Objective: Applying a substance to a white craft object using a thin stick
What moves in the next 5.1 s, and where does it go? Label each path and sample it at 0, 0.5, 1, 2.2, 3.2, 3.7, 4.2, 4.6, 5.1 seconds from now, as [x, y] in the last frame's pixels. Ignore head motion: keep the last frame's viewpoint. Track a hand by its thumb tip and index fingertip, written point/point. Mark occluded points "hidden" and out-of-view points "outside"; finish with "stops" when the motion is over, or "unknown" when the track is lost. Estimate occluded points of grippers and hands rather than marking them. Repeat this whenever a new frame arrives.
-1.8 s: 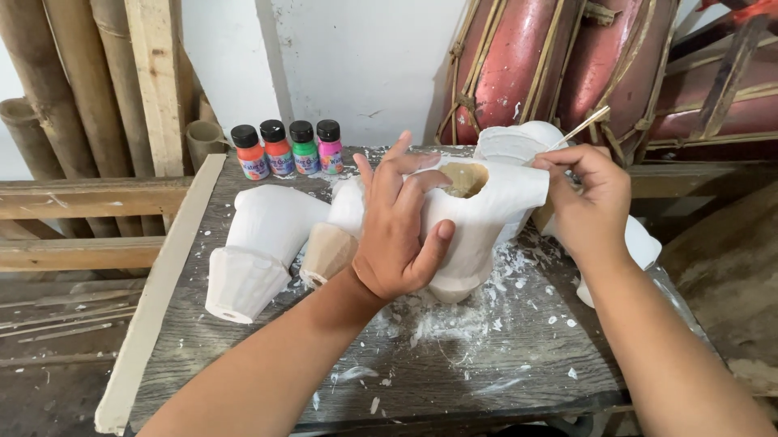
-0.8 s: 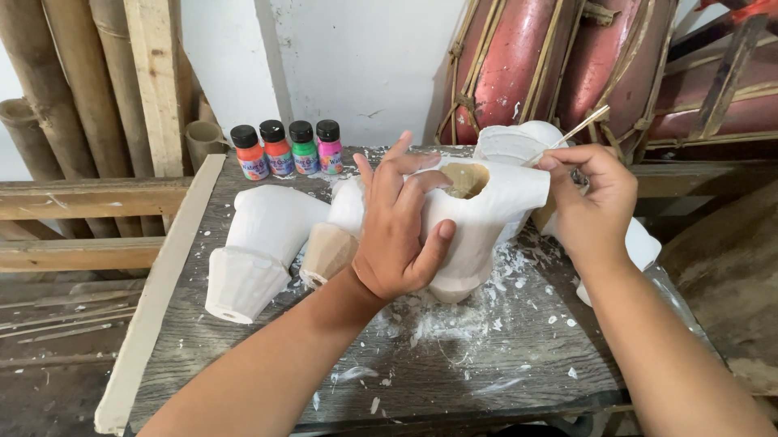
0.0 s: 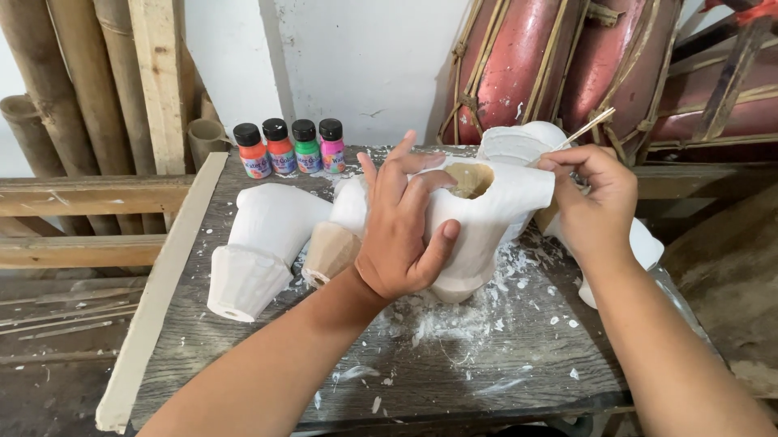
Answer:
thin white paintbrush stick with blue markings: hidden hidden [609, 148] [553, 218] [549, 223] [560, 246] [557, 218] [598, 241] [621, 242]
left hand: [453, 225]/[454, 183] [452, 224]/[454, 182] [433, 218]/[437, 185] [436, 201]/[434, 180] stops
right hand: [551, 163]/[545, 161] [546, 161]/[544, 163] [719, 142]/[704, 143] [647, 178]/[637, 178] [641, 186]/[635, 179] [636, 183]/[588, 183] [573, 212]/[554, 217] [547, 249]/[579, 240] [570, 239]/[603, 235]

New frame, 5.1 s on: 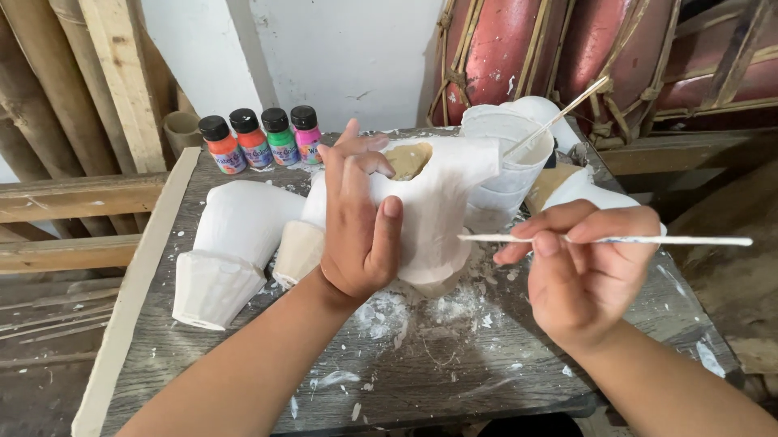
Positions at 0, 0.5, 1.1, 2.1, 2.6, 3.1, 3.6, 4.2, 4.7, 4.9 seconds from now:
thin white paintbrush stick with blue markings: [604, 239] [594, 235] [569, 228] [565, 231] [559, 242] [559, 245] [571, 243] [587, 239] [594, 229] [569, 255]
right hand: [548, 237]/[583, 232] [544, 234]/[573, 228] [528, 236]/[554, 224] [523, 238]/[547, 229] [510, 247]/[533, 242] [509, 247]/[523, 243] [521, 242]/[543, 239] [537, 235]/[561, 235] [543, 226]/[570, 223] [514, 259]/[548, 251]

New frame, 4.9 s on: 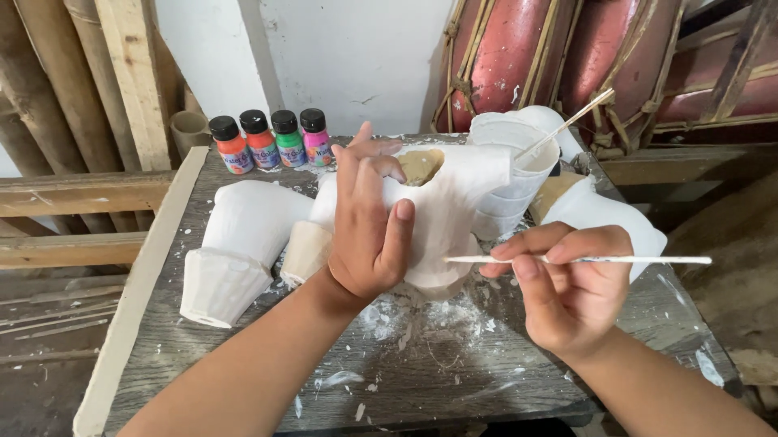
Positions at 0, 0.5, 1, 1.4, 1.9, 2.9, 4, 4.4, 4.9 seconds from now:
thin white paintbrush stick with blue markings: [577, 259] [584, 231] [581, 233] [581, 233] [575, 252] [563, 260] [584, 255] [589, 255] [590, 251]
right hand: [523, 262]/[557, 254] [538, 234]/[567, 227] [535, 233]/[562, 228] [536, 235]/[563, 231] [524, 253]/[552, 250] [514, 261]/[537, 259] [538, 251]/[563, 251] [540, 251]/[566, 247] [542, 244]/[567, 242]

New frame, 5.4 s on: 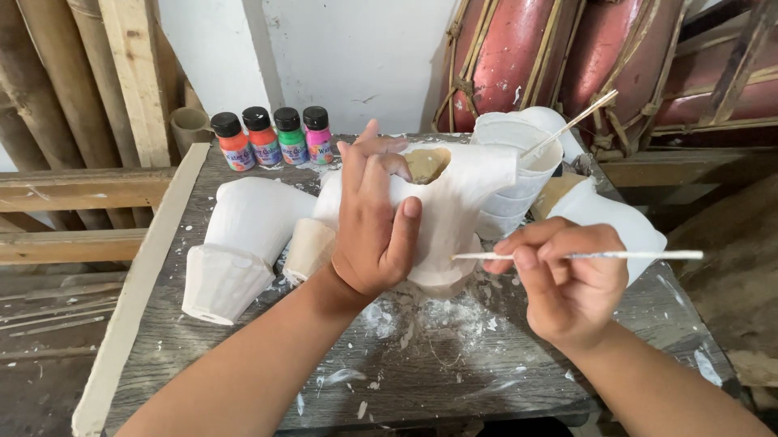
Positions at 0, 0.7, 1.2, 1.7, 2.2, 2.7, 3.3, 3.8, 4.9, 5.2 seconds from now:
thin white paintbrush stick with blue markings: [576, 255] [596, 252] [595, 246] [591, 244] [672, 164] [597, 131] [549, 144] hidden hidden hidden
right hand: [524, 253]/[546, 256] [543, 247]/[568, 245] [541, 243]/[562, 240] [538, 242]/[558, 238] [637, 151]/[664, 156] [566, 140]/[602, 108] [540, 149]/[555, 137] [536, 153]/[537, 149] [536, 156]/[537, 156] [535, 155]/[539, 155]

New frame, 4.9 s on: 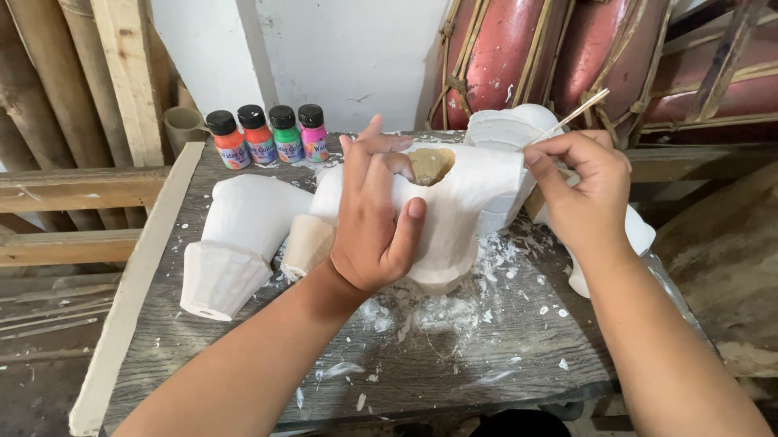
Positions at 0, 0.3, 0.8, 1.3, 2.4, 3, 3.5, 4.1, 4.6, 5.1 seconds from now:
thin white paintbrush stick with blue markings: hidden hidden [617, 141] [590, 173] [562, 208] [569, 186] [570, 220] [570, 246] [562, 244] [556, 258]
left hand: [414, 203]/[411, 178] [416, 203]/[412, 178] [412, 198]/[409, 174] [407, 194]/[405, 170] [420, 197]/[415, 173] [424, 188]/[420, 167] [420, 190]/[418, 165] [418, 186]/[418, 163] [418, 187]/[417, 164] [418, 187]/[414, 169]
right hand: [531, 151]/[532, 151] [530, 150]/[534, 151] [722, 134]/[701, 132] [654, 154]/[651, 140] [577, 214]/[553, 217] [580, 178]/[561, 182] [550, 229]/[540, 219] [524, 251]/[524, 248] [517, 246]/[512, 242] [510, 259]/[507, 256]

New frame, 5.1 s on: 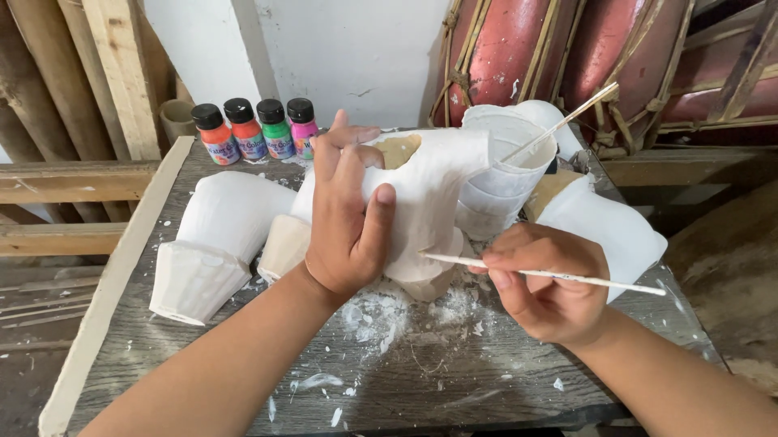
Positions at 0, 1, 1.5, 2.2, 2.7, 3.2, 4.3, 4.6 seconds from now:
thin white paintbrush stick with blue markings: [542, 273] [558, 261] [566, 244] [565, 257] [566, 249] [567, 230] [541, 285] [550, 283]
right hand: [492, 271]/[488, 268] [505, 259]/[501, 254] [519, 240]/[512, 231] [518, 259]/[518, 255] [518, 247]/[511, 244] [520, 225]/[514, 224] [485, 283]/[484, 276] [495, 280]/[495, 277]

